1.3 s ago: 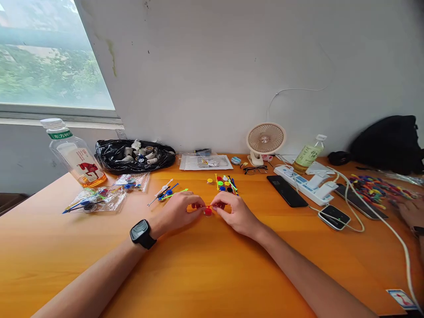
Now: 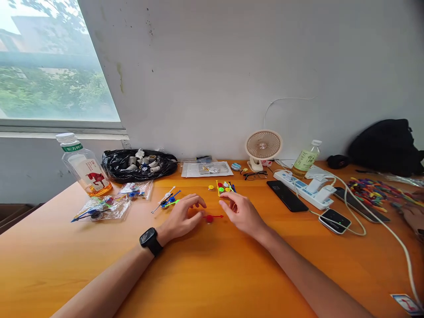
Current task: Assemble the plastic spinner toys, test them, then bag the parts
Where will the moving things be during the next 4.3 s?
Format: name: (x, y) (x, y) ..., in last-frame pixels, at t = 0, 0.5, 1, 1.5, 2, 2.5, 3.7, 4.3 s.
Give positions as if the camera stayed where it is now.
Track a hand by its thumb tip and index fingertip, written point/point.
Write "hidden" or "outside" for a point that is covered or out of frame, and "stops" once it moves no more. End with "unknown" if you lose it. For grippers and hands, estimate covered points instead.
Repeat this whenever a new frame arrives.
yellow round spinner base: (211, 186) (211, 186) (211, 186) (211, 186) (211, 186) (211, 186) (212, 186) (223, 211)
left hand: (203, 211)/(206, 210) (196, 200)/(201, 203) (197, 199)/(199, 203) (194, 198)/(197, 202) (193, 196)/(196, 200) (193, 196)/(196, 200) (194, 198)/(197, 201) (197, 200)/(201, 204)
right hand: (221, 203)/(219, 199) (225, 193)/(224, 199) (219, 187)/(221, 188) (216, 180)/(220, 178) (217, 181)/(219, 179) (213, 178)/(216, 178) (218, 187)/(217, 186) (230, 208)/(229, 210)

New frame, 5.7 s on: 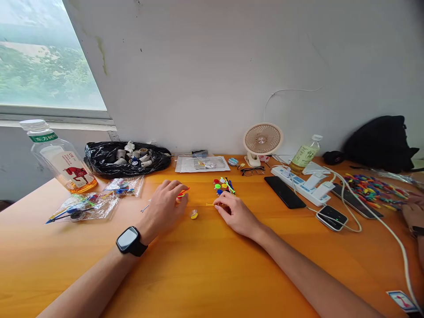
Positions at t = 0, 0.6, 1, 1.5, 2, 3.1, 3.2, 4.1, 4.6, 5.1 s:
yellow round spinner base: (194, 215) (201, 211) (205, 213) stops
left hand: (187, 196)/(189, 192) (203, 206)/(204, 212) (199, 216)/(206, 198) (203, 214)/(208, 209) (205, 213)/(208, 213) (191, 194)/(198, 190) (191, 194)/(198, 191) (180, 190)/(181, 186) (185, 194)/(188, 191) (186, 194)/(188, 191)
right hand: (217, 206)/(214, 209) (218, 199)/(212, 199) (213, 205)/(211, 203) (213, 210)/(210, 210) (214, 210)/(208, 212) (229, 183)/(223, 197) (226, 186)/(224, 198) (225, 191)/(225, 199) (237, 187)/(238, 190) (234, 190)/(236, 194)

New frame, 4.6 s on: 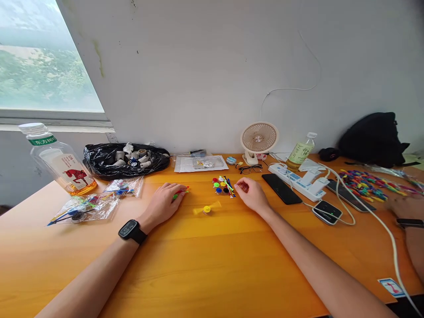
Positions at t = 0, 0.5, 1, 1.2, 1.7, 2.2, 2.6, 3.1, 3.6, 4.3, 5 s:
red spinner toy: (182, 192) (182, 192) (182, 192) (182, 192) (182, 192) (182, 192) (182, 192) (185, 190) (191, 189) (198, 195) (220, 217)
yellow spinner arrow: (207, 208) (207, 208) (207, 208) (207, 208) (207, 208) (207, 208) (207, 208) (207, 208) (207, 208) (207, 208) (222, 226)
yellow round spinner base: (207, 209) (207, 209) (207, 209) (207, 209) (207, 209) (207, 209) (207, 209) (207, 209) (207, 209) (207, 209) (220, 228)
green plastic arrow: (230, 185) (231, 185) (243, 177) (243, 176) (245, 181) (246, 179) (241, 179) (236, 186) (236, 188) hidden hidden
green spinner toy: (175, 197) (175, 197) (175, 197) (175, 197) (175, 197) (175, 197) (175, 197) (179, 198) (187, 201) (199, 213) (211, 224)
blue spinner toy: hidden hidden hidden hidden hidden hidden hidden (173, 193) (178, 198) (188, 202) hidden
left hand: (184, 192)/(187, 190) (185, 193)/(187, 190) (185, 193)/(188, 190) (185, 193)/(188, 190) (185, 193)/(188, 190) (185, 193)/(188, 190) (185, 193)/(188, 191) (183, 190)/(182, 187) (189, 191)/(191, 195) (199, 200)/(202, 198) (220, 232)/(226, 214)
right hand: (235, 185)/(236, 188) (232, 188)/(234, 192) (248, 171)/(248, 174) (249, 170)/(249, 172) (247, 174)/(243, 173) (248, 173)/(246, 171) (241, 181)/(241, 171) (239, 189)/(236, 187) (236, 184)/(234, 186) (233, 184)/(231, 185) (219, 191)/(214, 189)

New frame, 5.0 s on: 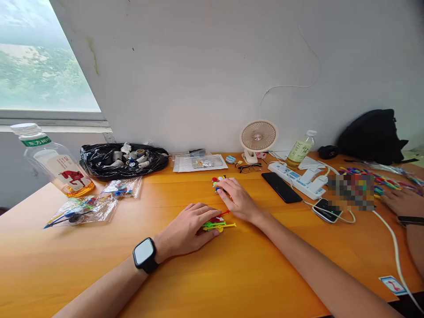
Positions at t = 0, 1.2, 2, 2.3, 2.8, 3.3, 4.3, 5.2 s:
clear zip bag: hidden (206, 166) (191, 170) (199, 163) (198, 170) (203, 177) (194, 163) (192, 177)
left hand: (219, 234)/(226, 215) (200, 173)/(200, 174) (198, 159)/(195, 162) (197, 157)/(187, 165) (198, 150)/(193, 158) (195, 155)/(193, 159) (157, 130)/(171, 164) (193, 186)/(208, 170)
right hand: (219, 192)/(213, 189) (211, 166)/(210, 169) (205, 149)/(203, 140) (205, 156)/(207, 162) (204, 158)/(206, 163) (209, 158)/(212, 165) (220, 149)/(220, 147) (207, 195)/(201, 190)

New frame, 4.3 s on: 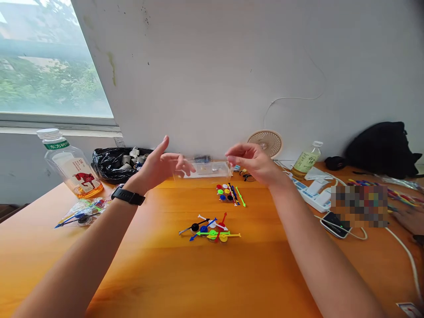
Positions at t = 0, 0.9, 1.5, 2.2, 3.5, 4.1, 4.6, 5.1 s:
clear zip bag: (203, 170) (200, 184) (200, 182) (201, 179) (192, 177) (204, 173) (207, 180) (202, 182)
left hand: (169, 137)/(180, 170) (201, 193)/(215, 177) (199, 193)/(211, 173) (201, 185)/(215, 167) (200, 163)/(199, 167) (198, 171)/(210, 159) (208, 193)/(221, 168) (207, 203)/(220, 171)
right hand: (229, 157)/(227, 155) (214, 202)/(209, 197) (214, 185)/(215, 186) (213, 176)/(218, 174) (216, 190)/(218, 187) (213, 173)/(200, 172) (218, 215)/(205, 204) (221, 220)/(207, 198)

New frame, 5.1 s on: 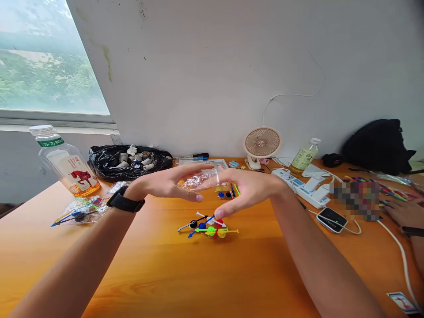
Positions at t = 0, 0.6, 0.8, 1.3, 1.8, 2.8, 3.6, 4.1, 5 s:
blue spinner toy: (202, 227) (202, 227) (202, 227) (202, 227) (202, 227) (202, 227) (198, 222) (213, 162) (193, 177)
black spinner toy: (193, 224) (193, 224) (193, 224) (184, 216) (210, 155) (191, 179) hidden hidden hidden
clear zip bag: (200, 179) (188, 180) (177, 178) (176, 175) (183, 176) (187, 182) (185, 180) (185, 180) (190, 183)
left hand: (205, 200)/(218, 168) (190, 195)/(195, 182) (182, 193)/(186, 181) (183, 188)/(187, 177) (184, 192)/(195, 183) (187, 195)/(197, 188) (186, 188)/(196, 182) (186, 189)/(196, 182) (191, 193)/(203, 185)
right hand: (219, 217)/(205, 195) (215, 189)/(207, 185) (207, 199)/(205, 198) (180, 222)/(179, 223) (220, 147)/(221, 145) (210, 177)/(211, 181) (204, 215)/(207, 214) (226, 156)/(228, 156) (205, 176)/(204, 177)

